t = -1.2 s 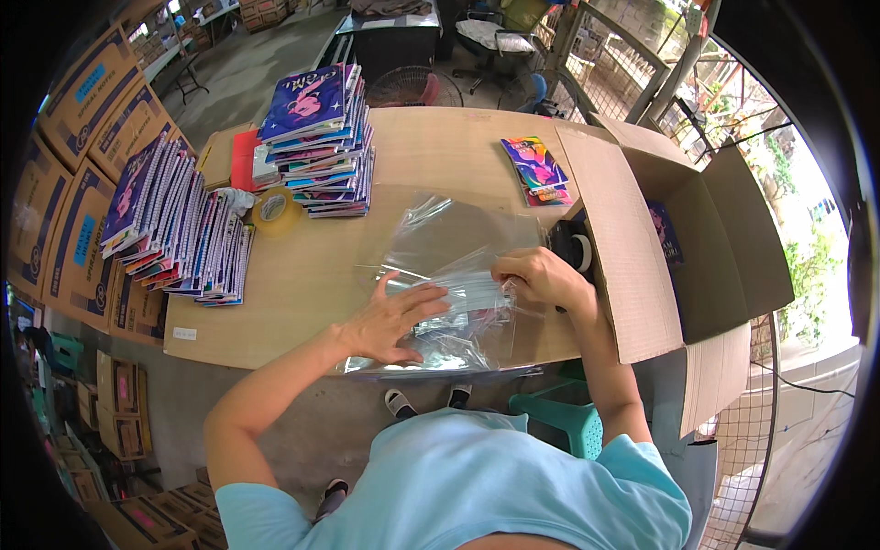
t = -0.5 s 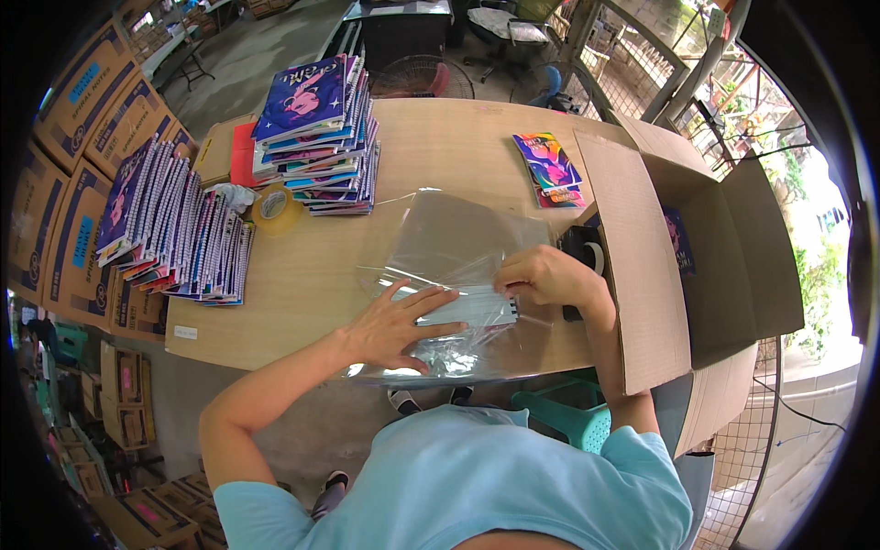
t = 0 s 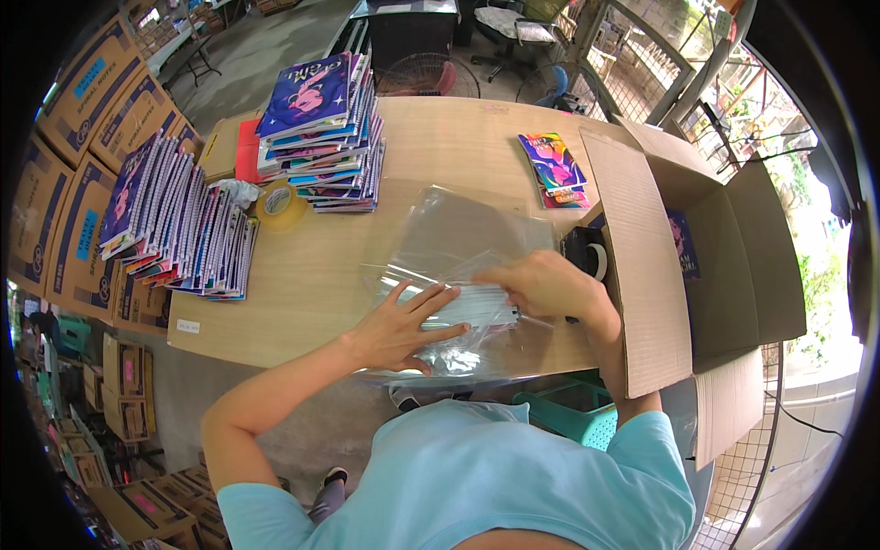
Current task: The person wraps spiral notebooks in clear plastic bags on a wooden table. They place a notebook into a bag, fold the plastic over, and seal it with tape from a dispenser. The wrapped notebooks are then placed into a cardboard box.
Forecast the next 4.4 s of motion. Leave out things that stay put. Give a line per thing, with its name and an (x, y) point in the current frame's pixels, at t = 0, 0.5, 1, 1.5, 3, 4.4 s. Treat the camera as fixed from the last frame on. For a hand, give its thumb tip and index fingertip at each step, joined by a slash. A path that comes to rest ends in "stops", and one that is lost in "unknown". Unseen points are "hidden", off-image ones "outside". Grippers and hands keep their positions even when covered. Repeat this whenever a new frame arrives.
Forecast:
right hand: (515, 313)/(491, 300) (532, 297)/(507, 290) (516, 295)/(508, 293) (497, 309)/(495, 301) (475, 313)/(465, 303) (608, 284)/(607, 290)

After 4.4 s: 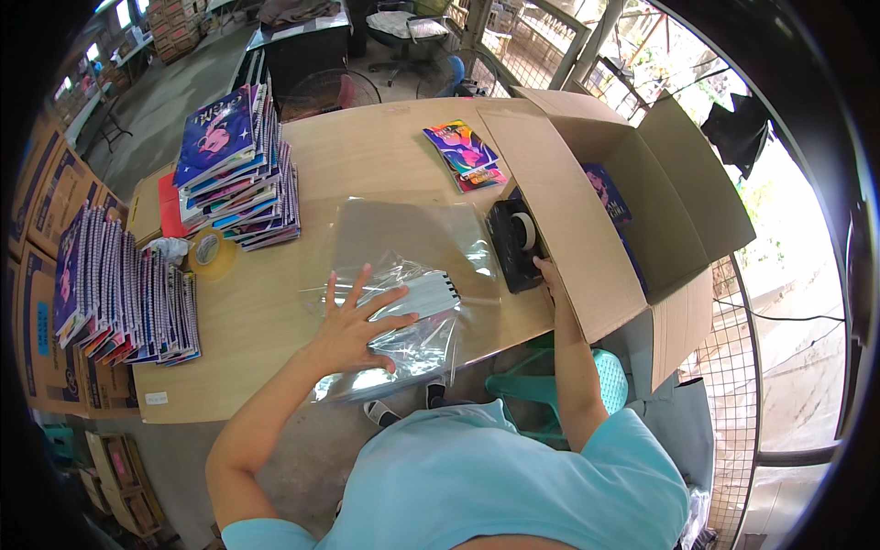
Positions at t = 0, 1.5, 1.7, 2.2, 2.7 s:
left hand: (392, 377)/(411, 321) (398, 254)/(394, 224) (375, 266)/(363, 198) (373, 348)/(335, 285) (422, 329)/(397, 300)
right hand: (541, 248)/(542, 254) (430, 297)/(451, 222) (479, 319)/(486, 261) (433, 307)/(437, 269) (449, 321)/(451, 287)

